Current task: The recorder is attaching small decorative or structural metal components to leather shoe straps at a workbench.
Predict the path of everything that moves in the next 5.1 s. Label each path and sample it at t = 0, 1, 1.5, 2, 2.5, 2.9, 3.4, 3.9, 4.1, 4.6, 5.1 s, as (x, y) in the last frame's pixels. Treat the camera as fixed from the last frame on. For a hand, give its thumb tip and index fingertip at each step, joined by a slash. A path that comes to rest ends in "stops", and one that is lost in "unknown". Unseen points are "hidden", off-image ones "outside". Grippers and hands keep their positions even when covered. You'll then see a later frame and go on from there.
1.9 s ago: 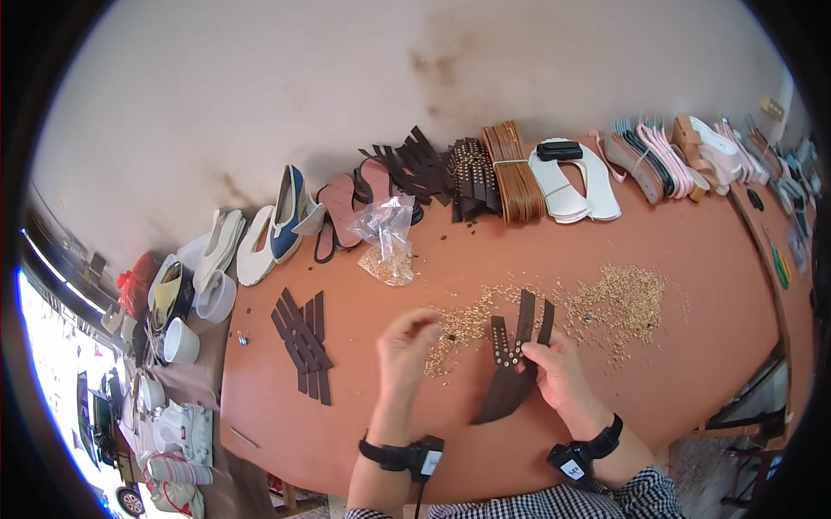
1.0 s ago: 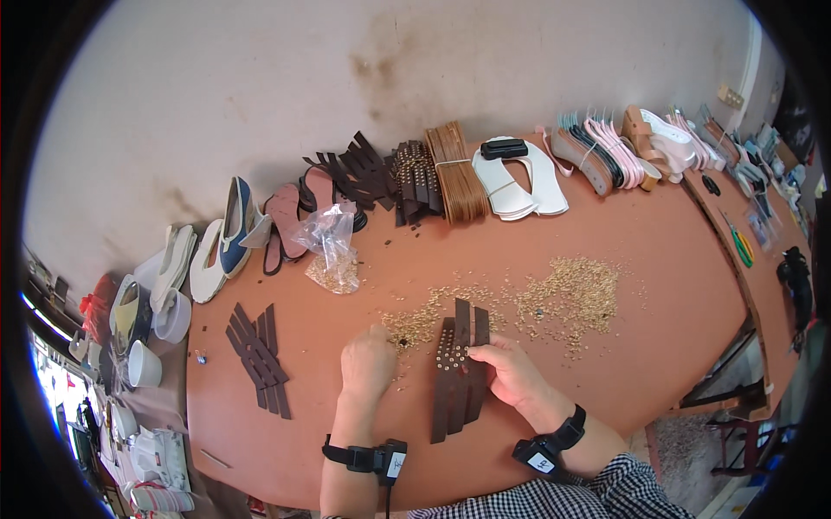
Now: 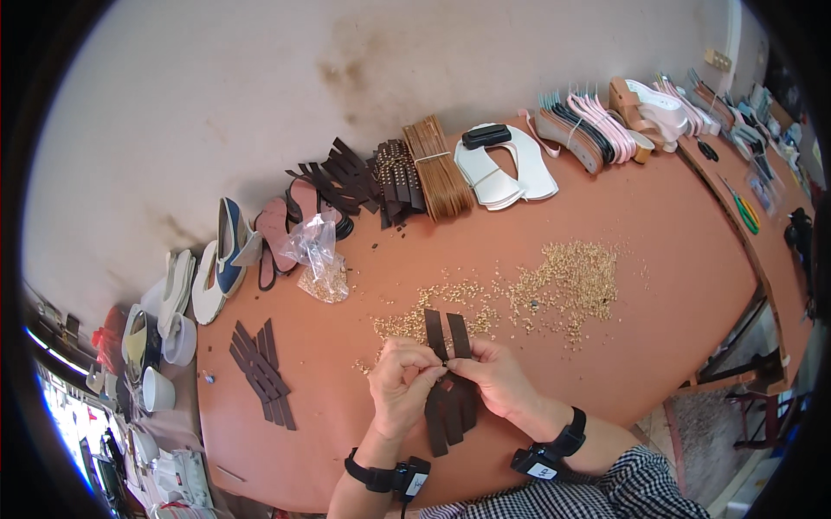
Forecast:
left hand: (435, 366)/(423, 365) (440, 362)/(422, 356) (446, 364)/(420, 347) (442, 356)/(435, 352) (441, 355)/(441, 351) (440, 356)/(436, 351) (444, 358)/(441, 354) (441, 359)/(439, 356) (442, 363)/(436, 359) (444, 361)/(434, 357) (443, 365)/(427, 354)

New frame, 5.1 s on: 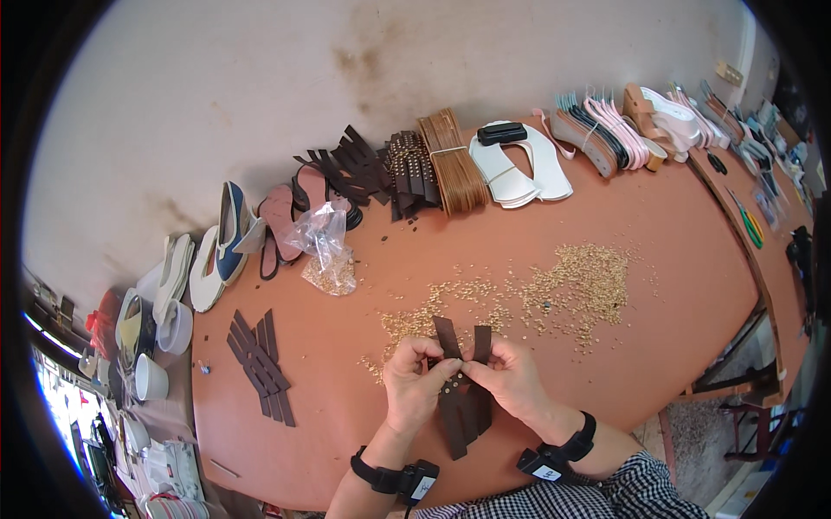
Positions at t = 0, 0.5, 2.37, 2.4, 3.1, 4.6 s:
left hand: (453, 364)/(438, 352) (456, 358)/(442, 346) (437, 359)/(434, 352) (439, 360)/(436, 354) (454, 370)/(448, 365) (460, 373)/(434, 362)

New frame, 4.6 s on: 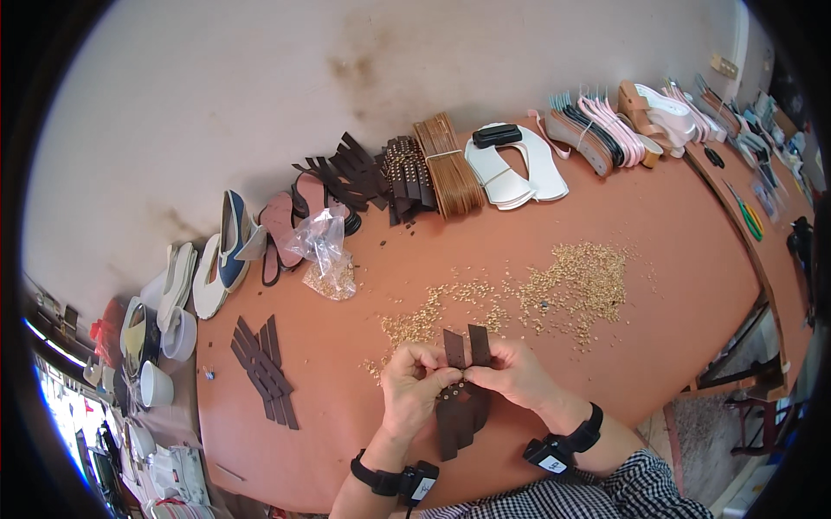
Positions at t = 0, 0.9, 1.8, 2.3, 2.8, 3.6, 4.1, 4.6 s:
left hand: (460, 373)/(433, 363) (454, 366)/(435, 365) (385, 345)/(382, 347) (410, 349)/(405, 344) (445, 360)/(444, 356) (451, 361)/(447, 356) (454, 361)/(450, 355) (453, 355)/(445, 347)

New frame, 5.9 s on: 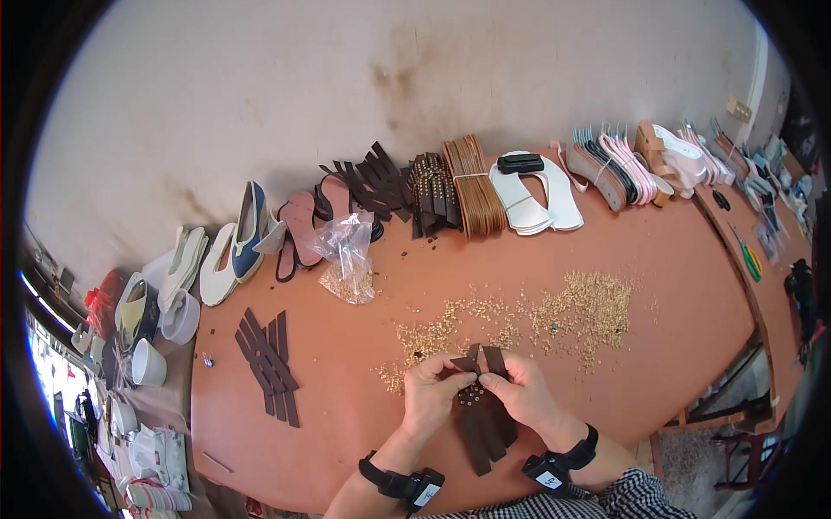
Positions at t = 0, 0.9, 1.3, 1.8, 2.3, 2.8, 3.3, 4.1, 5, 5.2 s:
left hand: (469, 375)/(468, 363) (465, 373)/(462, 363) (468, 365)/(462, 361) (468, 369)/(466, 365) (470, 372)/(468, 367) (467, 371)/(466, 369) (468, 374)/(460, 366) (469, 372)/(450, 368) (394, 358)/(390, 356) (393, 353)/(391, 355)
right hand: (481, 375)/(477, 372) (478, 374)/(470, 369) (480, 365)/(473, 362) (486, 361)/(482, 361) (490, 358)/(483, 356) (485, 364)/(476, 362) (480, 368)/(473, 365) (480, 373)/(475, 368) (485, 368)/(480, 360) (483, 366)/(478, 359)

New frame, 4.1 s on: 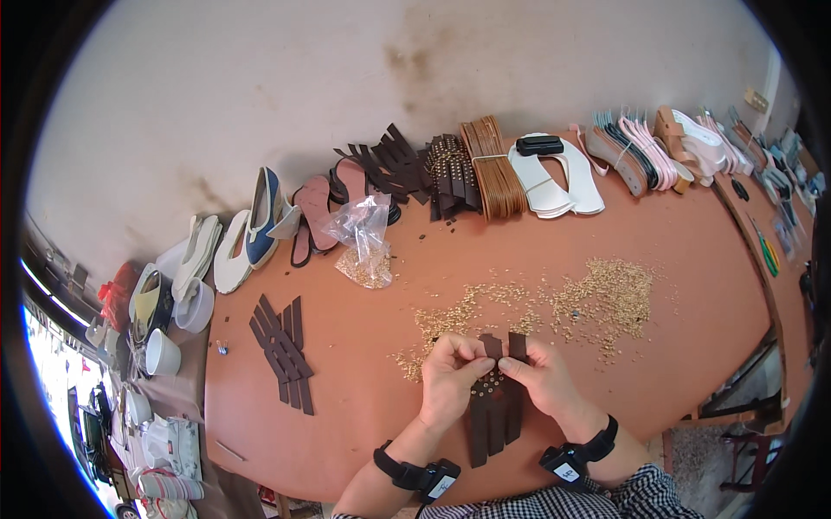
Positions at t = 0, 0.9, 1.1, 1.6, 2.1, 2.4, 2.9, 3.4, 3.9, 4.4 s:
left hand: (490, 360)/(470, 356) (413, 344)/(408, 342) (412, 339)/(409, 341) (437, 342)/(436, 336) (481, 365)/(476, 358) (484, 369)/(482, 364) (483, 366)/(478, 361) (492, 373)/(483, 366) (492, 372)/(480, 367) (498, 377)/(486, 373)

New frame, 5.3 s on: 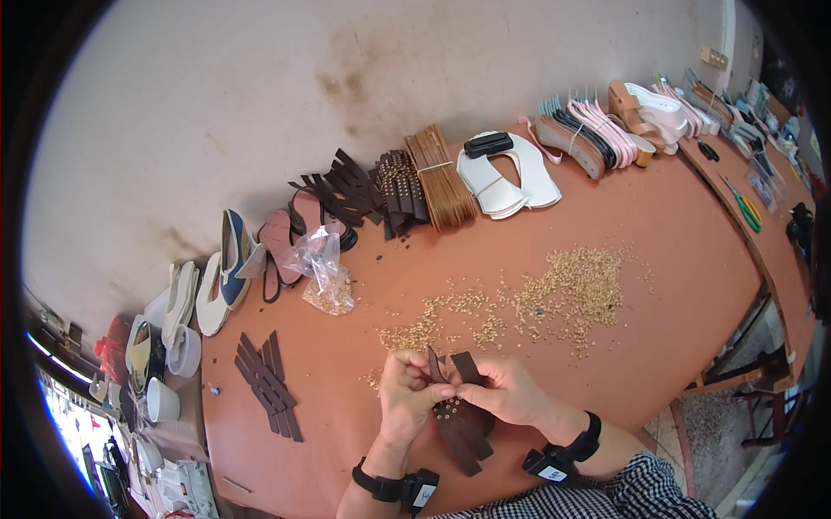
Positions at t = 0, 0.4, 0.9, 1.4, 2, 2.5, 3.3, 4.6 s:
dark brown studded leather shoe upper: (458, 411) (465, 401) (470, 391) (468, 392) (465, 400) (464, 402) (463, 401) (472, 408)
left hand: (451, 387)/(422, 363) (443, 375)/(430, 342) (379, 371)/(377, 366) (377, 361)/(376, 360) (443, 367)/(441, 362) (445, 367)/(441, 364) (448, 371)/(446, 368) (453, 378)/(453, 362)
right hand: (457, 388)/(453, 386) (460, 377)/(460, 371) (469, 362)/(464, 355) (466, 362)/(460, 357) (457, 370)/(453, 364) (457, 371)/(454, 363) (459, 373)/(456, 368) (463, 370)/(464, 377)

